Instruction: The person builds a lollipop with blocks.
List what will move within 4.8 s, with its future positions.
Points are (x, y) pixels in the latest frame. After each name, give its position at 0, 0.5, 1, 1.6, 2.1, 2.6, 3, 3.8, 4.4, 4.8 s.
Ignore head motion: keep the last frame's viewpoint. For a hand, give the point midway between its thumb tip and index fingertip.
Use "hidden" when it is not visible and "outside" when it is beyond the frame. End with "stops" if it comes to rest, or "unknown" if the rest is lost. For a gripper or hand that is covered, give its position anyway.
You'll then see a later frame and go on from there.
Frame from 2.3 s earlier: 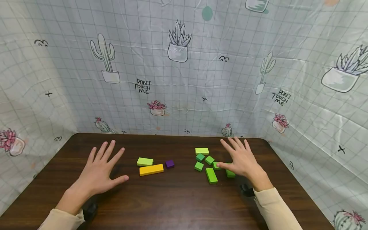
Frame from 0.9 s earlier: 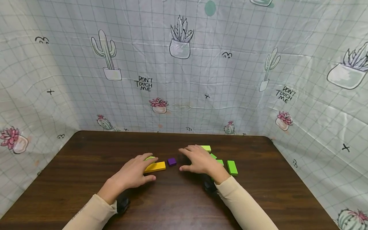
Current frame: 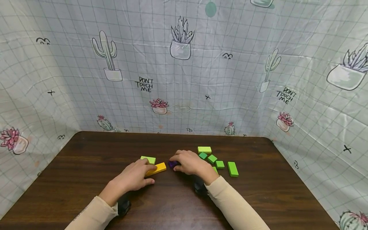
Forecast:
long yellow block: (155, 169) (156, 173) (157, 176) (163, 182) (167, 186) (172, 188) (174, 190) stops
small purple cube: (173, 164) (175, 165) (176, 165) (177, 165) (177, 165) (175, 168) (175, 171) stops
left hand: (159, 174) (158, 177) (160, 179) (165, 187) (168, 191) (173, 193) (176, 195) stops
right hand: (173, 164) (176, 164) (176, 164) (177, 163) (177, 162) (176, 165) (175, 169) (176, 172) (176, 173) (179, 168)

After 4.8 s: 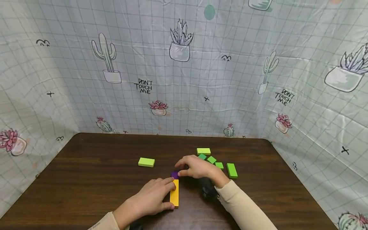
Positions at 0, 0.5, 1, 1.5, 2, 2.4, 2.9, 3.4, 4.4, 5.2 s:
green rectangular block: hidden (213, 178) (213, 175) (212, 176) (203, 181) (198, 179) (195, 176) (193, 174) (180, 166) (174, 168)
right hand: (178, 170) (197, 165) (208, 173) (209, 177) (200, 181) (195, 179) (193, 175) (192, 173) (180, 165) (176, 167)

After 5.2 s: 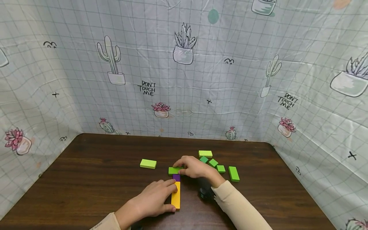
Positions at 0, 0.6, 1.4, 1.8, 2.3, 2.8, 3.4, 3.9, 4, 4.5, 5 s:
left hand: (178, 200) (179, 200) (180, 191) (180, 192) unknown
right hand: (177, 169) (177, 169) (177, 169) (177, 170) (178, 171) (178, 171) (178, 171) (194, 162) (197, 164) (200, 168) (198, 167)

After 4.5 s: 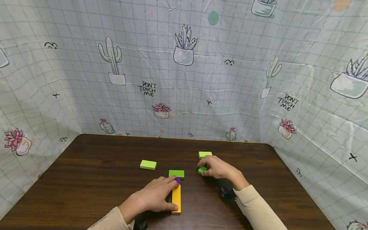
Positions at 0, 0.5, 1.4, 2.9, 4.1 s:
small green cube: (202, 171) (198, 170) (181, 165) (173, 166) (173, 166)
right hand: (200, 169) (198, 168) (182, 164) (174, 165) (194, 158)

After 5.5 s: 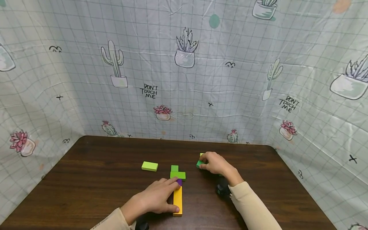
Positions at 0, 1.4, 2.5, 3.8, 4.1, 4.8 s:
small dark green cube: (200, 164) (181, 168) stops
lime rectangular block: (202, 155) (202, 155) (202, 155) (204, 157) (200, 159) (194, 162)
right hand: (200, 164) (182, 166) (184, 164) (203, 158) (201, 159) (195, 162)

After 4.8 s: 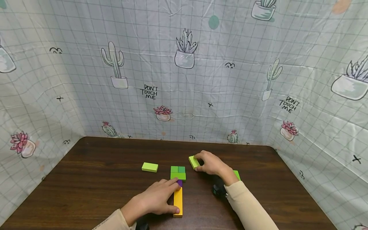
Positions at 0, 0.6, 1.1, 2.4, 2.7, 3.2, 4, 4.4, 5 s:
lime rectangular block: (194, 163) (192, 165) (190, 167) stops
right hand: (195, 163) (192, 166) (190, 167) stops

